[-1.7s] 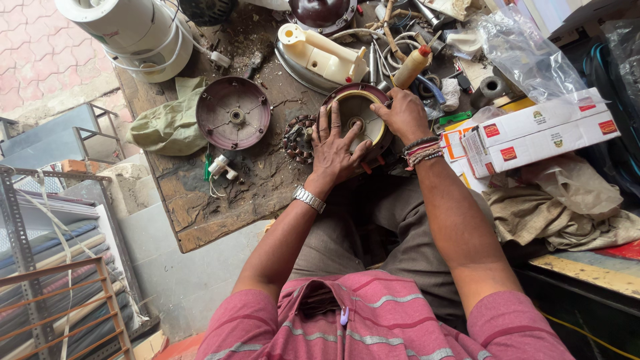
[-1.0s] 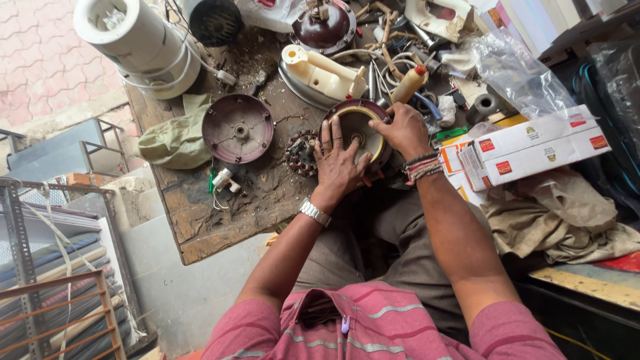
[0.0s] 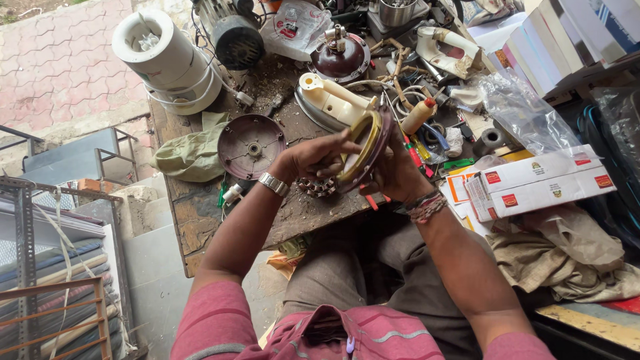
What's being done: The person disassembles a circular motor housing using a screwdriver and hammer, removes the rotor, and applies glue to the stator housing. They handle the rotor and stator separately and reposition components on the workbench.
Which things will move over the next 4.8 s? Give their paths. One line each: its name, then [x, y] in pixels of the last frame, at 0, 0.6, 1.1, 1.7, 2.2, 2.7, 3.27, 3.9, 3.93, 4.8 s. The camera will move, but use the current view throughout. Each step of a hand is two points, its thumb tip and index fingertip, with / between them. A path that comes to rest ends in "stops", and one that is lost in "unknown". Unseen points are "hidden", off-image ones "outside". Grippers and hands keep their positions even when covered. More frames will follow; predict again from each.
maroon motor housing with yellow ring: [364, 150] [349, 132] [345, 123] [338, 117] [338, 116] [340, 116] [342, 113] [348, 109] stops
left hand: [341, 127]/[365, 155] [314, 110]/[351, 136] [306, 104]/[354, 120] [300, 103]/[353, 113] [302, 104]/[352, 109] [304, 103]/[354, 109] [302, 102]/[352, 107] [307, 98]/[359, 104] stops
right hand: [383, 132]/[354, 132] [406, 143]/[363, 179] [420, 131]/[384, 123] [405, 140]/[372, 120] [403, 141]/[372, 118] [402, 140]/[371, 117] [398, 139]/[371, 115] stops

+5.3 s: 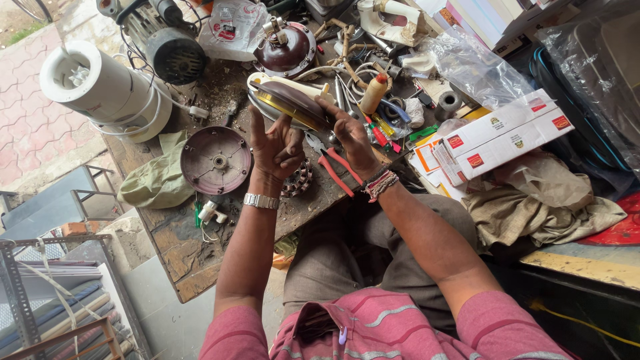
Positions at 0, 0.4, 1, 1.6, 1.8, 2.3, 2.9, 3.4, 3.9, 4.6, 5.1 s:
maroon motor housing with yellow ring: [292, 108] [290, 106] [291, 103] [322, 95] [323, 95] [310, 104] [329, 139] [322, 136] stops
beige squeeze bottle with red cap: [374, 94] [374, 94] [374, 94] [374, 94] [374, 94] [374, 94] [373, 88] [355, 96] [346, 125] stops
left hand: [246, 107]/[303, 98] [252, 108]/[308, 101] [265, 106]/[310, 95] [308, 124]/[304, 115] [295, 118]/[271, 97] [282, 116]/[251, 104] [307, 132]/[286, 99] [310, 143]/[297, 116] [356, 174]/[320, 135] stops
right hand: [343, 125]/[320, 101] [327, 131]/[318, 100] [324, 128]/[319, 100] [359, 105]/[353, 93] [359, 105]/[354, 94] [371, 87]/[367, 85] [368, 95]/[384, 79] [346, 110]/[364, 82] [337, 140]/[347, 111] stops

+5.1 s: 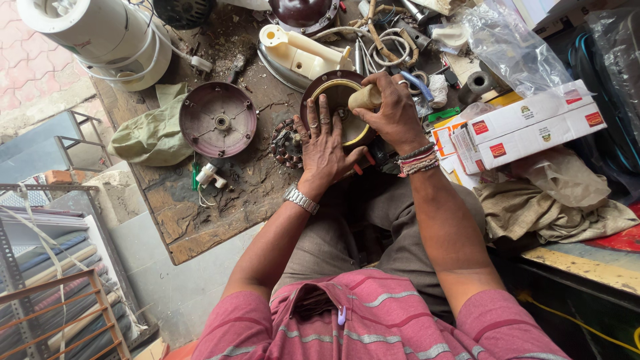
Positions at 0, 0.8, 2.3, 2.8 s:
beige squeeze bottle with red cap: [366, 98] [366, 101] [393, 74] [394, 70]
right hand: [354, 113]/[366, 83] [353, 114]/[368, 83] [388, 73]/[406, 65] [387, 80]/[398, 60]

